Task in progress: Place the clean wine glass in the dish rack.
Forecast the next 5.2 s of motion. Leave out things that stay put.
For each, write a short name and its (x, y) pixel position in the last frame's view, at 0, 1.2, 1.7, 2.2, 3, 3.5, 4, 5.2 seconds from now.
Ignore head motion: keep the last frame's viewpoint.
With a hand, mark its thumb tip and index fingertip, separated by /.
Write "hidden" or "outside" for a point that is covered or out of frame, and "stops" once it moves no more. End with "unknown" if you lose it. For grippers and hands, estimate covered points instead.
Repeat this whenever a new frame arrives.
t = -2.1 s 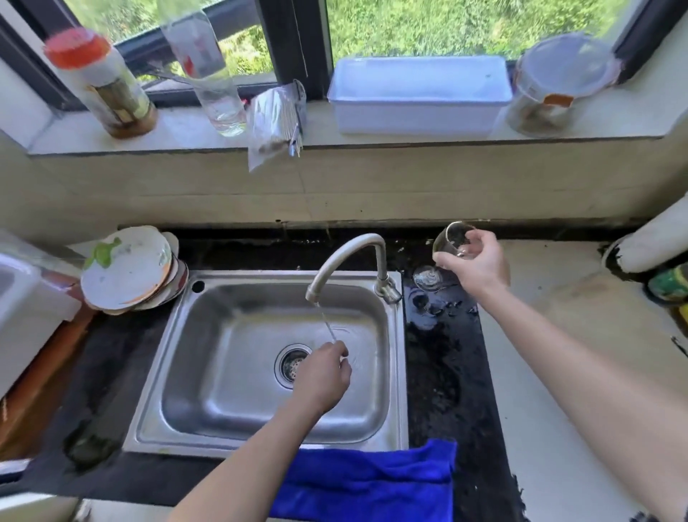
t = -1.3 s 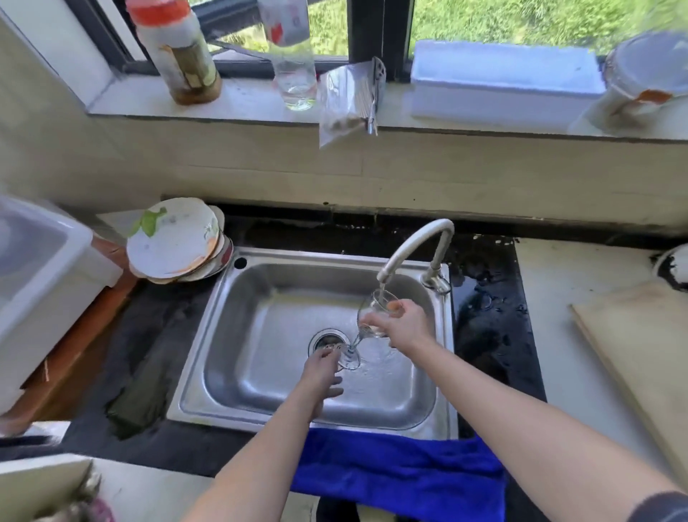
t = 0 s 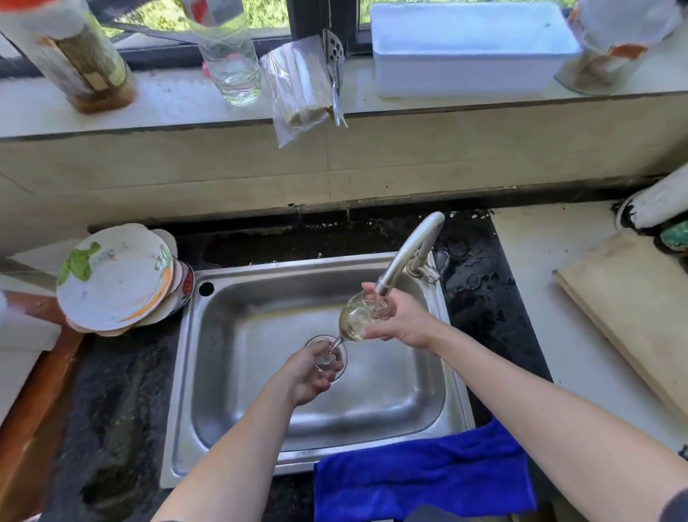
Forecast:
clear wine glass: (354, 324) (343, 320) (351, 313) (365, 301) (356, 301) (366, 311) (361, 308) (361, 318)
left hand: (329, 345)/(334, 351) (301, 322)/(297, 328) (327, 316)/(331, 325) (343, 289)/(348, 296) (340, 302)/(346, 307) (344, 295)/(351, 307) (339, 296)/(341, 306) (336, 309)/(343, 314)
right hand: (358, 335)/(359, 292) (380, 300)/(379, 304) (368, 332)/(369, 331) (379, 324)/(357, 308) (379, 316)/(369, 313) (380, 333)/(373, 328) (376, 335)/(362, 327) (374, 343)/(362, 333)

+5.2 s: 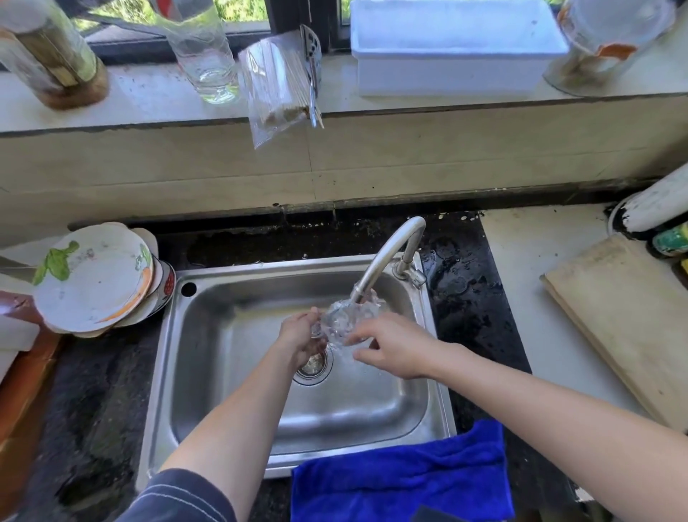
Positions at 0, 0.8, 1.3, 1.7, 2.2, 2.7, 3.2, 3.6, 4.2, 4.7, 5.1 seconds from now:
clear wine glass: (343, 322) (341, 322) (342, 316) (328, 313) (323, 323) (341, 311) (337, 312) (333, 313) (345, 312) (342, 305) (344, 318)
left hand: (320, 311)/(326, 316) (322, 331)/(320, 328) (296, 319)/(305, 317) (275, 317)/(291, 308) (283, 306)/(297, 300) (292, 312)/(303, 313) (283, 322)/(292, 320) (303, 335)/(300, 340) (311, 346)/(307, 345) (304, 335)/(300, 336) (302, 343)/(300, 341)
right hand: (351, 349)/(341, 338) (330, 341)/(345, 351) (353, 301)/(363, 289) (337, 303)/(337, 295) (326, 313)/(336, 321) (354, 284)/(357, 301) (344, 286)/(342, 290) (334, 299)/(339, 285) (388, 276)/(362, 293) (388, 266)/(359, 287) (363, 274)/(344, 300)

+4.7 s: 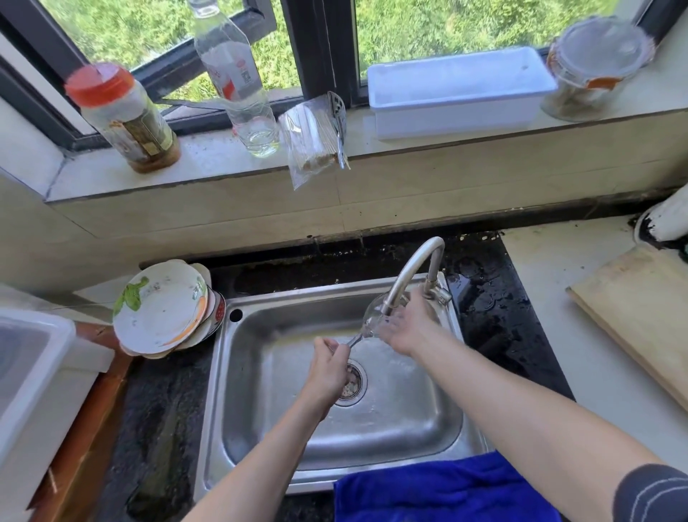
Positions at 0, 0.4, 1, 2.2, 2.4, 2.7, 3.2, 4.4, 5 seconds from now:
clear wine glass: (373, 322) (375, 333) (366, 338) (427, 348) (435, 342) (435, 342) (418, 351) (391, 330) (378, 342)
left hand: (340, 350)/(336, 351) (338, 357)/(337, 356) (356, 343)/(348, 333) (398, 317)/(396, 325) (395, 315)/(406, 319) (404, 318)/(402, 301) (395, 317)/(398, 313) (382, 334)/(392, 321) (370, 345)/(372, 333)
right hand: (413, 285)/(387, 306) (391, 293)/(375, 317) (369, 322)/(383, 338) (421, 370)/(423, 326) (430, 354)/(438, 317) (447, 337)/(437, 348) (428, 344)/(417, 368) (443, 291)/(447, 300) (386, 347)/(386, 346)

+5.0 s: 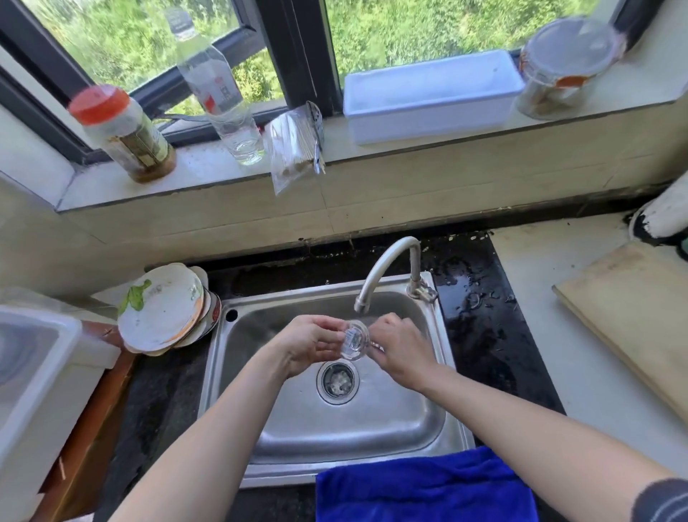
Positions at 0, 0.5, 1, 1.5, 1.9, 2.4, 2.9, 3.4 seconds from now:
clear wine glass: (355, 339) (401, 377) outside hidden hidden hidden hidden hidden
left hand: (345, 342)/(350, 330) (323, 364)/(331, 361) outside unknown
right hand: (361, 344)/(365, 344) (389, 387)/(400, 392) outside unknown

